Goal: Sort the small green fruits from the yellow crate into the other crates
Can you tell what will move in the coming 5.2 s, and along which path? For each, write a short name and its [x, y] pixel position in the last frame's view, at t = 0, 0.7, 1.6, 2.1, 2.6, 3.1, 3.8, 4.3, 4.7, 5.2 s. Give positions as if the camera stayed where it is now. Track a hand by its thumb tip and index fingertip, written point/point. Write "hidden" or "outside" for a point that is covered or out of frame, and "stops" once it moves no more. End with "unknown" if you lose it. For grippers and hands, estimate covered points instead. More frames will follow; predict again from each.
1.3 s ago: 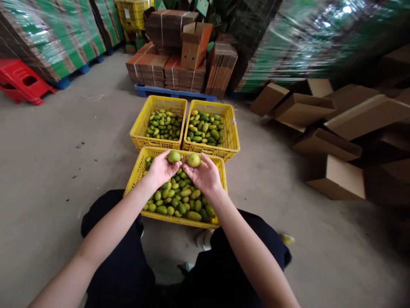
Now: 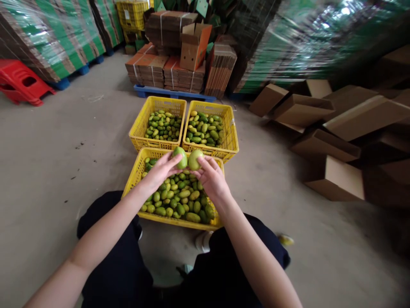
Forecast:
green mango: [180, 158] [172, 158] [164, 160] [185, 170] [202, 170] [202, 170] [198, 168] [198, 171] [197, 166] [192, 168]
pale green mango: [195, 160] [198, 166] [196, 172] [193, 169] [190, 167] [189, 167] [181, 158] [183, 165] [180, 162] [178, 162]
left hand: [183, 154]/[185, 153] [169, 147]/[179, 146] [164, 151]/[170, 152] [182, 164]/[186, 158] [193, 172]/[189, 160] [192, 180]/[188, 161] [174, 163]/[181, 159] [178, 167]/[187, 165] [182, 171]/[180, 155] [178, 151]/[181, 163]
right hand: [198, 156]/[199, 157] [200, 158]/[195, 157] [198, 160]/[193, 164] [174, 169]/[176, 164] [198, 171]/[192, 155] [196, 179]/[184, 156] [199, 172]/[189, 158] [201, 174]/[190, 158] [192, 173]/[199, 155] [195, 157]/[190, 164]

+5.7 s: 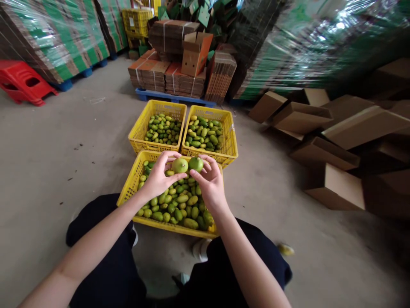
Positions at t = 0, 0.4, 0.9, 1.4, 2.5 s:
green mango: [195, 165] [197, 169] [194, 175] [203, 169] [187, 166]
pale green mango: [180, 166] [176, 164] [167, 167] stops
left hand: [187, 174]/[181, 158] [171, 155]/[182, 154] [161, 149]/[171, 158] [170, 151]/[178, 148] [161, 157]/[165, 142]
right hand: [191, 170]/[200, 157] [204, 165]/[195, 158] [200, 161]/[191, 167] [207, 164]/[200, 154] [189, 155]/[187, 146]

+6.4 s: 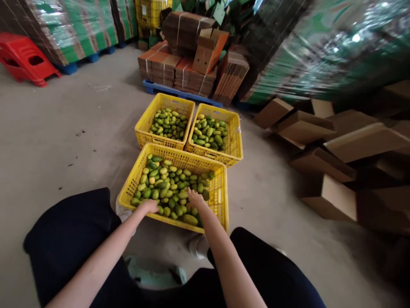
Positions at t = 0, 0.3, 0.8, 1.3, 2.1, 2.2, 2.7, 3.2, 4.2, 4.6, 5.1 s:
small yellow mango: hidden hidden hidden hidden [169, 172] [173, 155] [189, 139] [205, 155] [200, 153] [198, 161] [199, 147]
yellow-green mango: hidden hidden hidden hidden [184, 197] [191, 182] [214, 162] [221, 163] [218, 164] [216, 164] [215, 158]
right hand: [185, 203]/[186, 194] [179, 199]/[177, 195] [187, 203]/[185, 194] [178, 203]/[181, 196] [182, 191]/[184, 191] [187, 178]/[189, 179] [218, 163]/[209, 155] [216, 167]/[224, 156] [214, 164]/[220, 157] [217, 160]/[219, 159] [222, 158]/[217, 153]

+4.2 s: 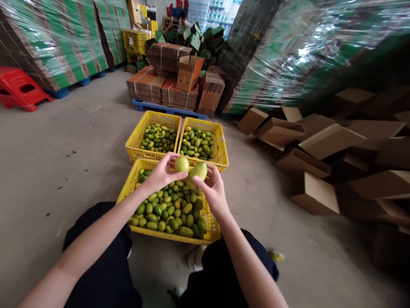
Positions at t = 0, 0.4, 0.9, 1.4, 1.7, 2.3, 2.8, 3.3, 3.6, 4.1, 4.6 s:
small yellow mango: [182, 166] [181, 173] [181, 161] [170, 166] [169, 170] [173, 170] [167, 166] [172, 162] [169, 164] [180, 168] [183, 171]
yellow-green mango: [197, 175] [197, 175] [195, 169] [195, 179] [195, 181] [194, 184] [194, 183] [193, 173] [196, 172] [194, 175] [191, 179]
left hand: [186, 172]/[182, 163] [184, 176]/[179, 166] [177, 162]/[182, 156] [170, 150]/[178, 160] [172, 156]/[176, 164] [181, 161]/[182, 163] [166, 157]/[174, 156] [167, 156]/[184, 164] [164, 154]/[181, 167] [179, 156]/[188, 173] [184, 164]/[183, 172]
right hand: [193, 176]/[199, 169] [196, 171]/[200, 170] [200, 169]/[197, 165] [198, 163]/[192, 172] [198, 166]/[190, 173] [198, 170]/[193, 175] [196, 176]/[193, 170] [196, 168]/[193, 169] [201, 163]/[192, 170] [197, 165]/[187, 174] [192, 167]/[185, 181]

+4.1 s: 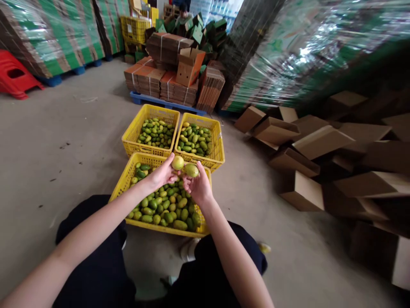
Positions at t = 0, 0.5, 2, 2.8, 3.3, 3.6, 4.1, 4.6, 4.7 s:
small yellow mango: [177, 163] [180, 166] [183, 162] [186, 167] [184, 167] [180, 167] [178, 175] [175, 169] [176, 166]
left hand: [177, 151]/[185, 168] [182, 159]/[181, 167] [180, 170]/[183, 152] [187, 172]/[189, 160] [183, 174]/[183, 160] [181, 174]/[182, 162] [181, 167]/[181, 174] [177, 181]/[175, 162] [177, 177]/[176, 160]
right hand: [195, 160]/[184, 169] [190, 162]/[182, 176] [191, 170]/[196, 160] [194, 172]/[193, 164] [191, 173]/[196, 162] [191, 173]/[192, 163] [191, 166]/[187, 170] [184, 180]/[190, 165] [184, 179]/[190, 164]

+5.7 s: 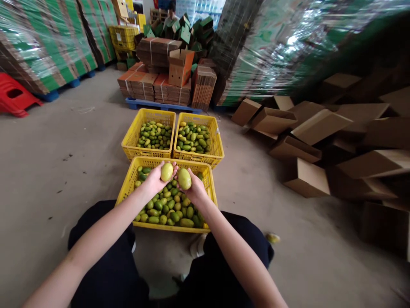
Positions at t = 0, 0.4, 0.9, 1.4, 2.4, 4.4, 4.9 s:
small yellow mango: [167, 172] [164, 171] [165, 166] [164, 160] [167, 161] hidden hidden
yellow-green mango: [184, 179] [187, 180] [193, 170] [189, 159] [182, 163] hidden hidden
left hand: [167, 160]/[170, 161] [164, 162]/[166, 160] [166, 155]/[168, 153] [159, 147]/[161, 141] [164, 154]/[167, 148] unknown
right hand: [187, 163]/[181, 171] [187, 169]/[183, 167] [195, 159]/[188, 154] [199, 151]/[194, 146] [190, 156]/[188, 156] [181, 264]/[171, 247] [202, 159]/[213, 147]

